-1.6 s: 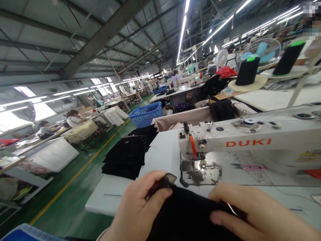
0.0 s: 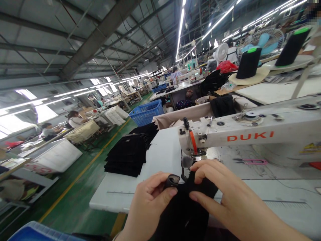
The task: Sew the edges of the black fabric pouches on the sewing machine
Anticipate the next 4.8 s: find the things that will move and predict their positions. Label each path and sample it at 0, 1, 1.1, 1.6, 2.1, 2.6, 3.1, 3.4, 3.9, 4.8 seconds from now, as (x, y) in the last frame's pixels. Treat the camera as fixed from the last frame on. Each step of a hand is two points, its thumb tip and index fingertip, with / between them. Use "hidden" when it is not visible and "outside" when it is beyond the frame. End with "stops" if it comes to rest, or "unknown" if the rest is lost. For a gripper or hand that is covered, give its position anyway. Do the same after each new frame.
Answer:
black fabric zipper pouch: (185, 211) (184, 215) (184, 214) (187, 215) (159, 218) (174, 175) (177, 181) (176, 178) (175, 178) (175, 174)
right hand: (199, 193)/(201, 189) (196, 191)/(200, 197) (196, 191)/(201, 197) (196, 190)/(198, 196) (192, 211)/(174, 205) (200, 172)/(194, 172) (203, 176)/(195, 172) (202, 175)/(195, 172) (202, 176)/(195, 174) (218, 171)/(211, 168)

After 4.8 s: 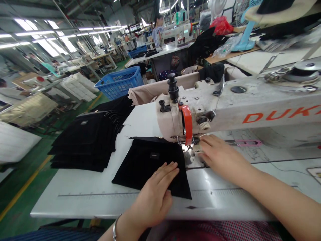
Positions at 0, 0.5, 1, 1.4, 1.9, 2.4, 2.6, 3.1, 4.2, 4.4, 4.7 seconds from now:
left hand: (166, 192)/(182, 172) (161, 174)/(167, 163) (167, 184)/(186, 174) (160, 179)/(174, 175) (157, 171)/(169, 170) (170, 174)/(175, 166) (170, 173)/(175, 173) (177, 172)/(185, 162) (170, 183)/(183, 173) (168, 180)/(179, 172) (171, 181)/(182, 174)
right hand: (207, 156)/(198, 153) (193, 153)/(193, 152) (191, 168)/(182, 165) (194, 165)/(183, 159) (191, 173)/(180, 163) (193, 173)/(183, 165) (195, 175)/(184, 167) (196, 176)/(184, 170) (194, 194)/(190, 187) (194, 192)/(190, 192) (191, 190)/(188, 188)

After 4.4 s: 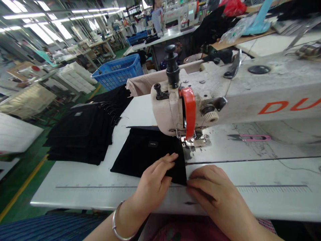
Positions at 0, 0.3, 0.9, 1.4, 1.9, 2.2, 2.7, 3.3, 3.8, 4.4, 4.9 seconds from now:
black fabric zipper pouch: (152, 155) (152, 155) (154, 155) (154, 156) (153, 155) (152, 155) (150, 140) (149, 127) (149, 123) (144, 175) (161, 194)
left hand: (165, 175)/(177, 167) (169, 176)/(180, 169) (179, 184)/(188, 176) (184, 191)/(192, 187) (183, 189)/(190, 186) (182, 187)/(188, 186) (178, 164)/(182, 164) (175, 144)/(179, 145) (175, 137)/(178, 138) (167, 167)/(173, 154) (171, 163)/(189, 157)
right hand: (192, 188)/(188, 188) (189, 185)/(186, 184) (198, 191)/(193, 194) (199, 197)/(191, 195) (200, 197)/(191, 193) (199, 199)/(186, 188) (192, 177)/(181, 168) (188, 162)/(182, 152) (191, 156)/(185, 153) (198, 145)/(197, 145) (193, 163)/(194, 167)

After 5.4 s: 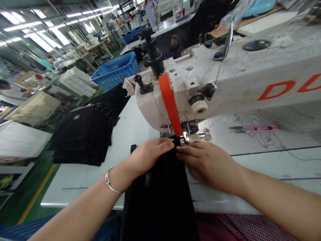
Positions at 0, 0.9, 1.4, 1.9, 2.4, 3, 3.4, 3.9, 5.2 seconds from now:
black fabric zipper pouch: (160, 193) (168, 191) (162, 185) (164, 190) (165, 193) (165, 192) (164, 192) (161, 187) (157, 141)
left hand: (167, 149)/(175, 147) (183, 170)/(185, 150) (167, 225)/(189, 196) (187, 236)/(202, 215) outside outside outside (184, 232)/(195, 211) (176, 174)/(184, 169)
right hand: (189, 163)/(176, 157) (193, 172)/(187, 166) (198, 219)/(185, 205) (206, 231)/(199, 232) outside outside outside outside (193, 174)/(188, 174)

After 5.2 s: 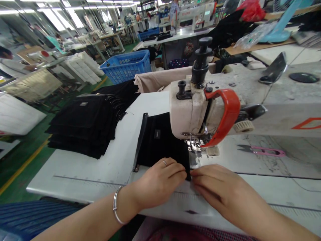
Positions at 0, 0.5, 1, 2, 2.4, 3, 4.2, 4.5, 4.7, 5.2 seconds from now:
black fabric zipper pouch: (164, 144) (165, 144) (164, 141) (165, 141) (164, 133) (163, 122) (161, 192) (161, 188) (159, 184) (160, 181)
left hand: (180, 181)/(187, 177) (173, 166)/(180, 164) (177, 167)/(184, 165) (181, 168)/(188, 170) (178, 158)/(186, 159) (179, 142)/(184, 143) (180, 166)/(189, 155) (179, 160)/(187, 150) (178, 161)/(187, 150) (195, 223)/(194, 190)
right hand: (198, 184)/(192, 183) (197, 178)/(187, 169) (195, 182)/(184, 174) (200, 177)/(189, 171) (196, 173)/(187, 161) (195, 172)/(186, 156) (203, 155)/(200, 152) (196, 170)/(187, 164) (201, 174)/(196, 177) (211, 206)/(222, 218)

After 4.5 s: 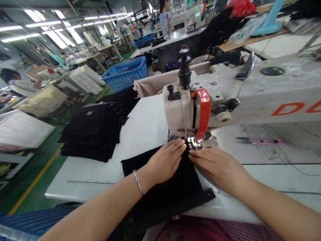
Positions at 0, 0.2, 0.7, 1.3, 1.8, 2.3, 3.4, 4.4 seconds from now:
black fabric zipper pouch: (167, 185) (164, 181) (164, 177) (164, 178) (162, 172) (161, 151) (162, 138) (160, 132)
left hand: (181, 157)/(188, 147) (181, 158)/(188, 147) (201, 214)/(198, 183) (191, 207)/(194, 186) (195, 204)/(196, 182) (188, 176)/(191, 163) (186, 154)/(189, 152) (184, 145)/(187, 147)
right hand: (198, 165)/(189, 160) (203, 168)/(199, 171) (215, 198)/(226, 208) (219, 202)/(229, 215) (207, 176)/(193, 170) (204, 169)/(189, 163) (203, 155)/(206, 156) (197, 150)/(191, 146)

